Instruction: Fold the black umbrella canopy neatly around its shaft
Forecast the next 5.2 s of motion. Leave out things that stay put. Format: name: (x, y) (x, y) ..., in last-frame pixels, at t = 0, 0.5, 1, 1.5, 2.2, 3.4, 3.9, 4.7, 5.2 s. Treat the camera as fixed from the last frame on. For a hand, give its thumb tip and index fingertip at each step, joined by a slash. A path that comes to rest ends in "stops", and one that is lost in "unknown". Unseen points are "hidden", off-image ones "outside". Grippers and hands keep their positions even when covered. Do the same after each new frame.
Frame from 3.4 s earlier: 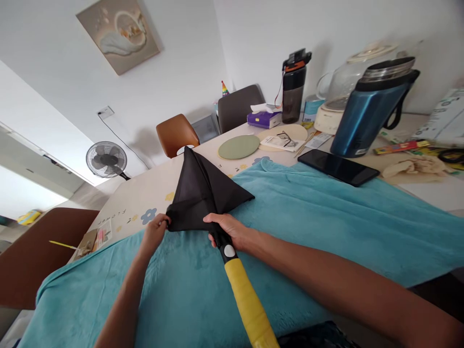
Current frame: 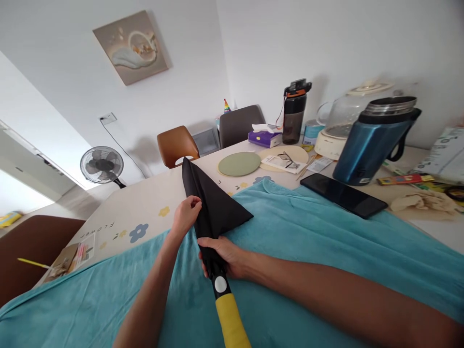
black umbrella with yellow handle: (207, 222) (210, 218) (211, 219) (211, 220) (202, 219) (198, 221) (204, 214) (203, 221) (207, 228)
left hand: (200, 202)/(202, 201) (227, 213)/(217, 214) (238, 207)/(244, 207) (214, 182)/(217, 180) (164, 217)/(168, 219) (172, 235)/(175, 239) unknown
right hand: (199, 240)/(202, 247) (200, 244)/(200, 247) (200, 244)/(202, 248) (200, 242)/(203, 246) (204, 229)/(202, 246) (199, 236)/(203, 246) (201, 219)/(198, 234) (194, 244)/(202, 245) (196, 258)/(198, 259)

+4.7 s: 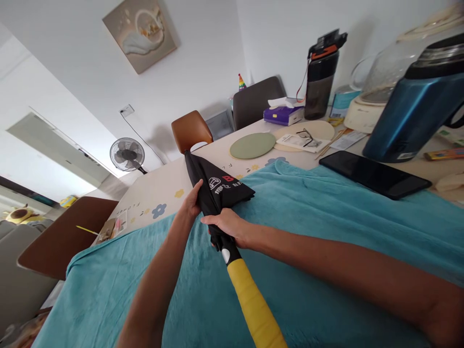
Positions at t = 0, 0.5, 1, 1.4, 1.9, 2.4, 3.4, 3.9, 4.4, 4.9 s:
black umbrella with yellow handle: (212, 201) (216, 207) (217, 203) (219, 202) (217, 200) (213, 200) (214, 201) (216, 193) (219, 193) (222, 201)
left hand: (205, 182)/(211, 185) (211, 186)/(219, 188) (202, 180)/(201, 176) (242, 185)/(249, 186) (192, 185)/(198, 181) (179, 208)/(181, 209) (197, 203)/(201, 201) unknown
right hand: (202, 219)/(209, 221) (204, 231)/(206, 232) (210, 226)/(215, 223) (213, 227)/(216, 225) (209, 221)/(213, 222) (209, 209)/(213, 219) (207, 218)/(213, 221) (208, 199)/(209, 208) (211, 212)/(215, 214) (211, 216)/(215, 217)

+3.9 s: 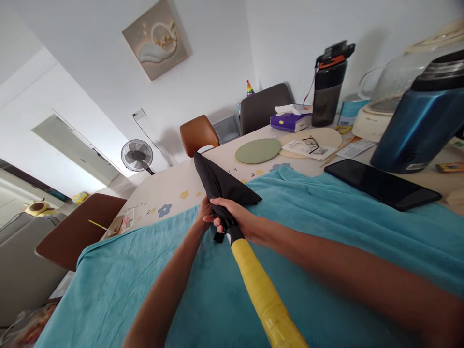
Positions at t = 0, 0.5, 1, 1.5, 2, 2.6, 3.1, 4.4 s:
black umbrella with yellow handle: (219, 195) (222, 195) (225, 204) (225, 203) (219, 201) (218, 198) (218, 200) (219, 193)
right hand: (212, 201)/(212, 210) (213, 213)/(218, 216) (214, 218)/(217, 219) (212, 218)/(217, 221) (212, 217)/(217, 221) (213, 208)/(217, 217) (215, 211)/(221, 216) (211, 204)/(211, 208)

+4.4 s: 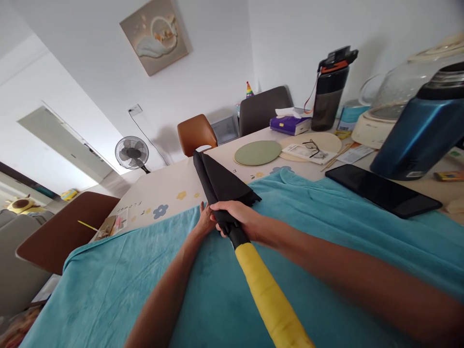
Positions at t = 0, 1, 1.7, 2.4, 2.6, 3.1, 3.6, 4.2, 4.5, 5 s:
black umbrella with yellow handle: (219, 195) (215, 210) (219, 210) (212, 204) (212, 206) (217, 201) (217, 201) (219, 206) (217, 208) (212, 212)
right hand: (212, 208)/(211, 211) (204, 234)/(206, 236) (210, 227)/(213, 226) (209, 216)/(213, 224) (211, 217)/(215, 223) (213, 201)/(210, 214) (210, 209)/(212, 217) (210, 218)/(214, 226) (206, 218)/(208, 227) (201, 228)/(206, 243)

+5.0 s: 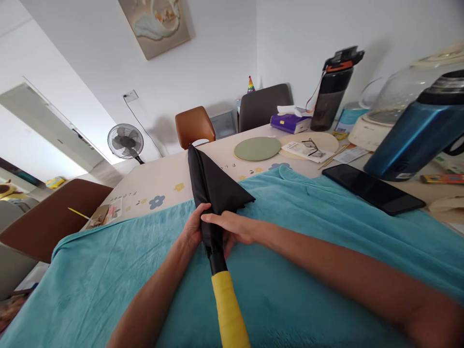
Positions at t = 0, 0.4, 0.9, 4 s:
black umbrella with yellow handle: (213, 203) (208, 204) (206, 201) (193, 204)
left hand: (211, 205)/(219, 207) (206, 204)/(212, 206) (205, 203)/(211, 203) (192, 199)/(201, 195)
right hand: (202, 218)/(206, 233) (232, 178)/(233, 181) (225, 178)/(229, 181) (189, 176)/(194, 174)

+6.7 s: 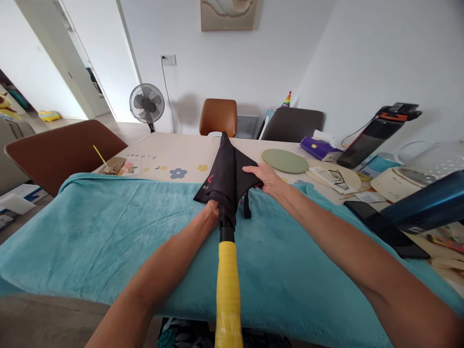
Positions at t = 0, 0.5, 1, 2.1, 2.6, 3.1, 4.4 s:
black umbrella with yellow handle: (227, 189) (225, 192) (223, 190) (220, 183) (231, 178) (248, 192) (269, 193)
left hand: (222, 182)/(234, 181) (226, 183)/(234, 187) (226, 183)/(234, 180) (229, 184)/(235, 182) (236, 178)/(248, 185) unknown
right hand: (243, 170)/(248, 170) (211, 174)/(213, 170) (208, 159)/(204, 157) (238, 165)/(239, 171) (244, 137)/(239, 146) (261, 154)/(257, 157) (283, 145)/(277, 153)

